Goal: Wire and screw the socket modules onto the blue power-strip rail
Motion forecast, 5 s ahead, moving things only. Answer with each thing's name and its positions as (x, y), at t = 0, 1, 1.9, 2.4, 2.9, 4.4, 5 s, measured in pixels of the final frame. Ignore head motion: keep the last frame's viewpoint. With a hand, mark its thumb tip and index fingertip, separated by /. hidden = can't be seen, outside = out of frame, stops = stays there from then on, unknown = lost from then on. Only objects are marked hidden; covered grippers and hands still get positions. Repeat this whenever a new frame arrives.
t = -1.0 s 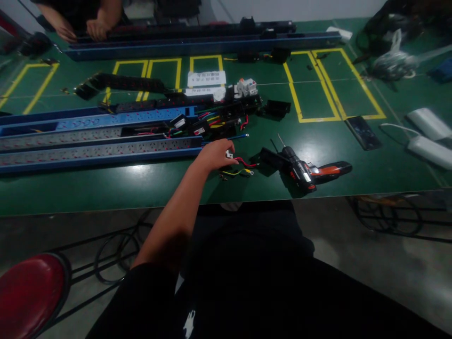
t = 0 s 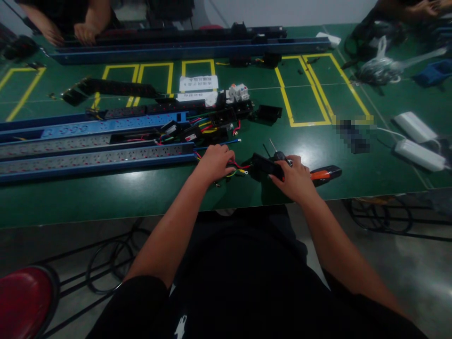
black terminal end cap: (265, 167) (265, 166) (263, 170) (264, 169) (265, 167) (248, 161) (247, 161)
left hand: (234, 168)/(232, 161) (234, 168)/(232, 163) (226, 162)/(226, 162) (230, 145)/(233, 139) (230, 152)/(235, 147) (232, 156)/(233, 157) (232, 157)/(232, 157)
right hand: (273, 175)/(277, 162) (276, 175)/(273, 165) (271, 179)/(274, 173) (271, 177)/(273, 170) (274, 176)/(273, 166) (261, 169)/(257, 161) (262, 169)/(257, 161)

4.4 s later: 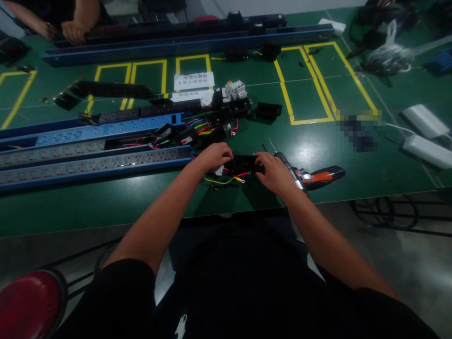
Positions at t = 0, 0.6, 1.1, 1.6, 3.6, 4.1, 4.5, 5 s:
black and orange cordless drill: (304, 179) (304, 179) (304, 179) (304, 179) (316, 213) (315, 204) stops
left hand: (229, 158)/(230, 159) (229, 159)/(229, 159) (228, 156)/(229, 154) (212, 181)/(215, 179) (222, 189)/(217, 186) (215, 188)/(209, 186) stops
right hand: (260, 171)/(255, 163) (260, 171)/(255, 163) (258, 172)/(254, 162) (264, 170)/(256, 158) (296, 222)/(294, 218) (293, 220)/(292, 212) (293, 219)/(292, 213) (294, 222)/(295, 217)

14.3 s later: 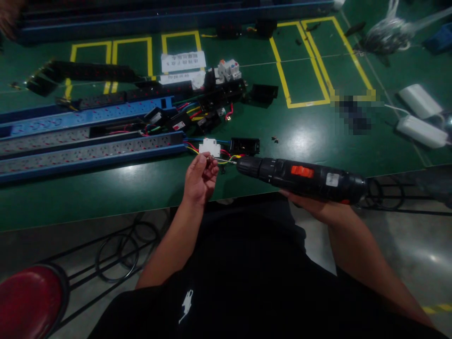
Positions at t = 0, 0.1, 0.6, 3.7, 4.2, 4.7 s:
black and orange cordless drill: (304, 178) (302, 177) (299, 176) hidden hidden (336, 135)
small screw: (210, 157) (210, 158) (210, 157) hidden hidden (243, 134)
left hand: (204, 154)/(207, 154) (204, 155)/(207, 153) (203, 155)/(208, 151) (220, 153)/(224, 148) (220, 150)/(219, 147) (224, 149)/(225, 145)
right hand: (282, 195)/(280, 189) (280, 194)/(279, 186) (276, 191)/(274, 181) unknown

